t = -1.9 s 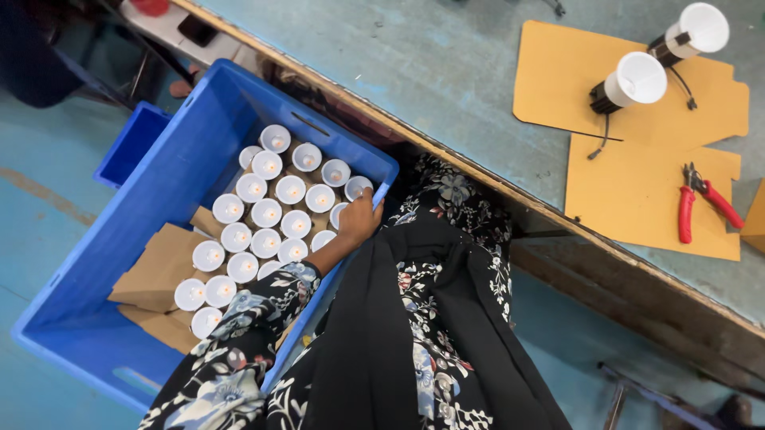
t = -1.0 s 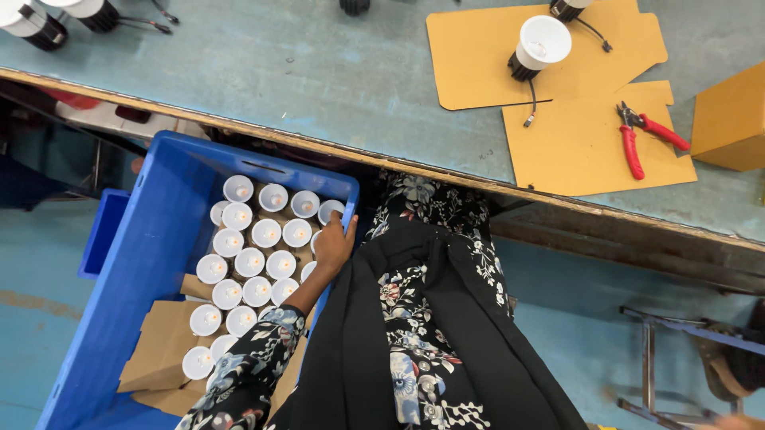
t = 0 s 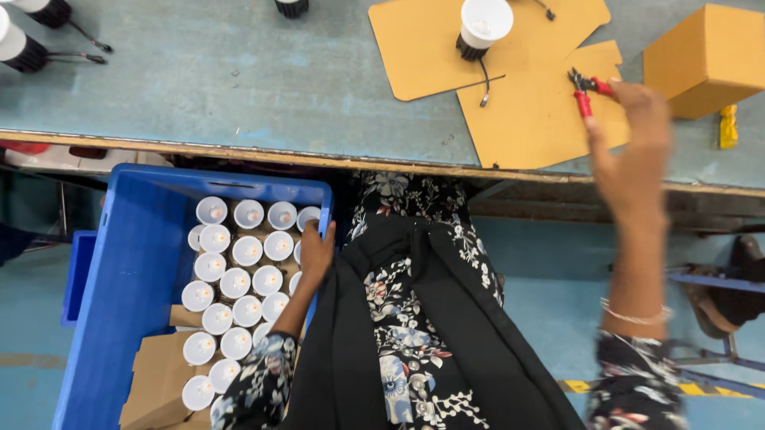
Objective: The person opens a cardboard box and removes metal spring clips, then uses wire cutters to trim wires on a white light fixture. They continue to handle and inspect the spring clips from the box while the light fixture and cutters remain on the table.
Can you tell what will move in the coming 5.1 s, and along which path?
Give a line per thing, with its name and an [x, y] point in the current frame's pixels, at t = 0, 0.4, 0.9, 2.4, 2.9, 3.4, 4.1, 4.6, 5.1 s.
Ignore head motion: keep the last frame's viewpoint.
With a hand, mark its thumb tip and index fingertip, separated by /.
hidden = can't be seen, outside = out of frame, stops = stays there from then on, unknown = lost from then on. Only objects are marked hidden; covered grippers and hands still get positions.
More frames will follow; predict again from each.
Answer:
red-handled wire cutters: [588, 92] [587, 92] [588, 94] [534, 132] [450, 199] [446, 189] stops
left hand: [331, 223]/[316, 218] [333, 170]/[320, 149] [506, 186]/[501, 146] [422, 171]/[418, 152] [410, 177]/[408, 160] stops
right hand: [596, 129]/[618, 93] [567, 112]/[609, 86] [571, 113]/[612, 93] [531, 159]/[556, 126] [456, 223]/[464, 184] [455, 208]/[460, 170] [447, 200]/[455, 178] [444, 197]/[456, 178] [440, 197]/[458, 183]

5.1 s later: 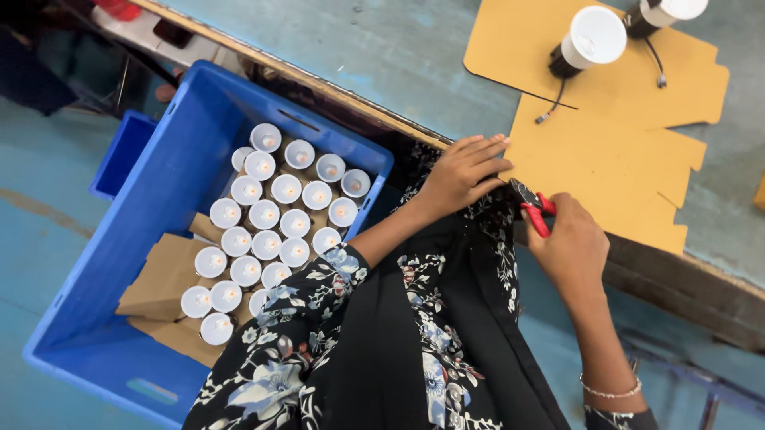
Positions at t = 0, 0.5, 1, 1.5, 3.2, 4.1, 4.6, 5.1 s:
red-handled wire cutters: [534, 205] [536, 206] [543, 211] [549, 212] [734, 181] stops
small cardboard box: [760, 193] [760, 193] [760, 193] [760, 193] outside [590, 136] [568, 129] [601, 149]
left hand: [500, 182]/[508, 163] [503, 181]/[510, 161] [508, 183]/[517, 163] [508, 185]/[520, 163] [504, 185]/[520, 173] [547, 139]/[542, 84] [538, 149]/[542, 83] [548, 140]/[558, 93]
right hand: [527, 213]/[552, 206] [524, 216]/[552, 212] [529, 223]/[558, 217] [533, 225]/[547, 221] outside [560, 162]/[604, 116] [548, 162]/[604, 117] [697, 62]/[719, 33]

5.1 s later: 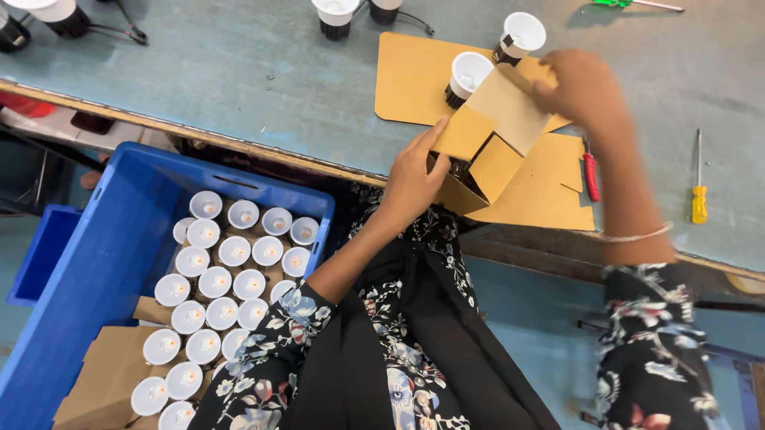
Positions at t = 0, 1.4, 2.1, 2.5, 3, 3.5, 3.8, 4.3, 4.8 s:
small cardboard box: [480, 155] [468, 179] [462, 180] [458, 179] [459, 179] [460, 180] [460, 182] [469, 171] [469, 171]
metal spring clip: hidden hidden hidden hidden [468, 185] [472, 188] [477, 189] [505, 189] [473, 224]
left hand: [444, 155]/[442, 117] [436, 160]/[427, 140] [430, 161]/[427, 154] [430, 159]/[424, 150] [431, 160]/[425, 153] [434, 163]/[428, 155] [434, 165]/[428, 155] [422, 154]/[414, 129] [464, 217]/[476, 197]
right hand: [535, 82]/[543, 60] [495, 221]/[508, 209] [444, 210]/[455, 181] [457, 194]/[464, 180] [476, 192]/[481, 188] [482, 186]/[481, 179] [489, 186]/[487, 181] [516, 223]/[522, 213] [497, 256]/[506, 246]

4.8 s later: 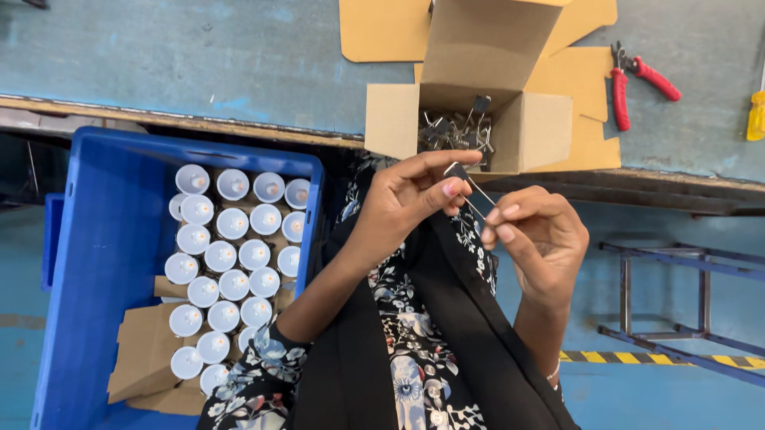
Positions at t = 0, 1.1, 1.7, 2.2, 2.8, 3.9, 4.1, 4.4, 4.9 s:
metal spring clip: [471, 191] [477, 217] [440, 224] [408, 174] [420, 170] [417, 157] [417, 160] [419, 161] [347, 168]
metal spring clip: [478, 116] [478, 116] [478, 116] [472, 108] [477, 151] [413, 197] [405, 196] [396, 202] [350, 165]
left hand: [456, 187]/[473, 155] [434, 201]/[451, 223] [436, 217]/[445, 237] [401, 175]/[415, 194] [440, 182]/[449, 154] [431, 172]/[456, 170] [438, 177]/[462, 170] [425, 166]/[445, 184] [366, 162]/[385, 147]
right hand: [504, 225]/[514, 214] [523, 208]/[511, 202] [491, 168]/[488, 162] [481, 103]/[495, 90] [514, 144]/[511, 134] [461, 209]/[462, 206] [441, 217]/[445, 212] [433, 215]/[430, 209] [479, 119]/[480, 95]

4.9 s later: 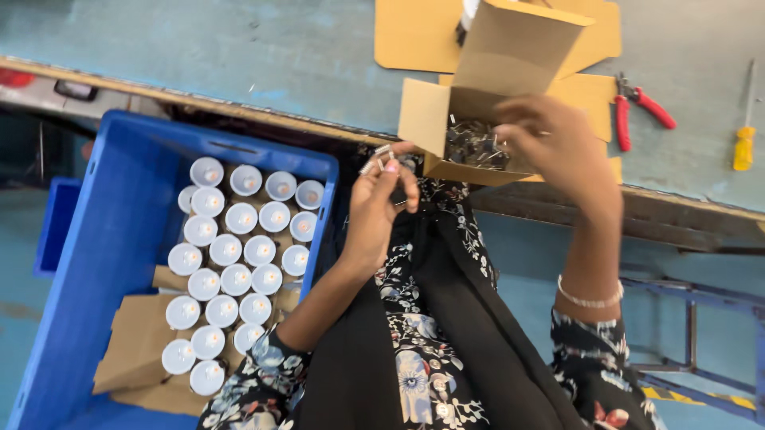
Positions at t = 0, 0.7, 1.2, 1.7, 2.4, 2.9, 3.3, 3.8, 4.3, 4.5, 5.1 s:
metal spring clip: [373, 165] [388, 177] [418, 171] [430, 200] [434, 209] [435, 221] [418, 203] [398, 196] [410, 203] [408, 203] [414, 224]
metal spring clip: [386, 156] [408, 171] [439, 166] [456, 191] [451, 200] hidden hidden hidden hidden hidden hidden
metal spring clip: hidden [503, 119] [500, 140] [499, 185] [487, 196] [455, 212] [441, 200] [423, 190] [436, 199] [436, 200] hidden
metal spring clip: hidden hidden hidden hidden hidden hidden hidden [507, 164] [490, 198] [490, 198] [462, 221]
left hand: [393, 160]/[411, 148] [418, 179]/[429, 173] [456, 175]/[467, 153] [486, 216]/[488, 200] [470, 206]/[482, 216] [464, 216]/[469, 219] [448, 204]/[462, 205] [443, 192]/[458, 188] [463, 210]/[467, 214] [461, 210]/[465, 217] [464, 233]/[459, 253]
right hand: [502, 131]/[503, 110] [512, 119]/[511, 110] [539, 141]/[526, 135] [529, 183]/[521, 174] [512, 197]/[503, 186] [477, 212]/[468, 197] [492, 147]/[479, 130] [510, 169]/[508, 173] [510, 193]/[495, 198] [516, 188]/[493, 200] [488, 220]/[469, 216]

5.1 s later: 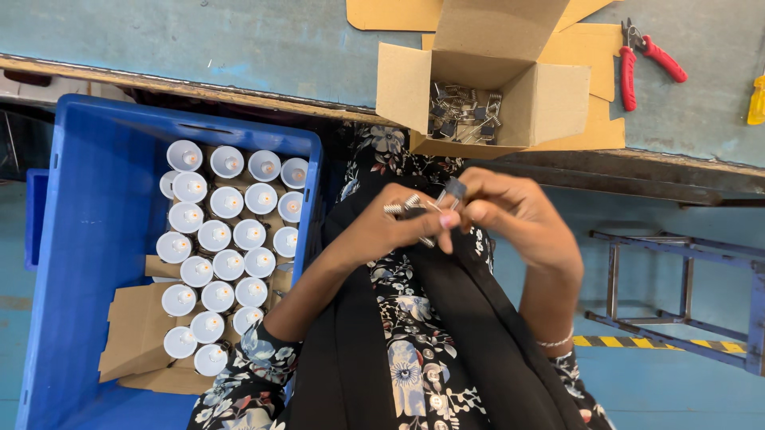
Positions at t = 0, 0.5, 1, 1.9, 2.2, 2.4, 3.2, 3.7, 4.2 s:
metal spring clip: [394, 209] [360, 177] [361, 164] [381, 174] [381, 174] [382, 174] [392, 193] [373, 179] [383, 173]
metal spring clip: [447, 203] [394, 152] [393, 144] [423, 154] [424, 157] [426, 159] hidden hidden hidden
metal spring clip: hidden hidden hidden [451, 149] [455, 153] [456, 155] [418, 175] [392, 155] [401, 139]
metal spring clip: hidden hidden hidden hidden hidden hidden hidden [482, 99] [458, 157]
left hand: [449, 217]/[446, 237] [397, 157]/[422, 180] [396, 149]/[424, 158] [433, 176]/[433, 187] [431, 178]/[440, 189] [431, 178]/[438, 190] [432, 192]/[423, 210] [410, 179]/[414, 186] [425, 159]/[447, 163]
right hand: [474, 202]/[455, 197] [462, 106]/[460, 90] [464, 106]/[462, 99] [473, 145]/[469, 138] [477, 151]/[478, 125] [475, 151]/[472, 123] [453, 109]/[456, 97] [485, 92]/[487, 86] [476, 173]/[474, 169]

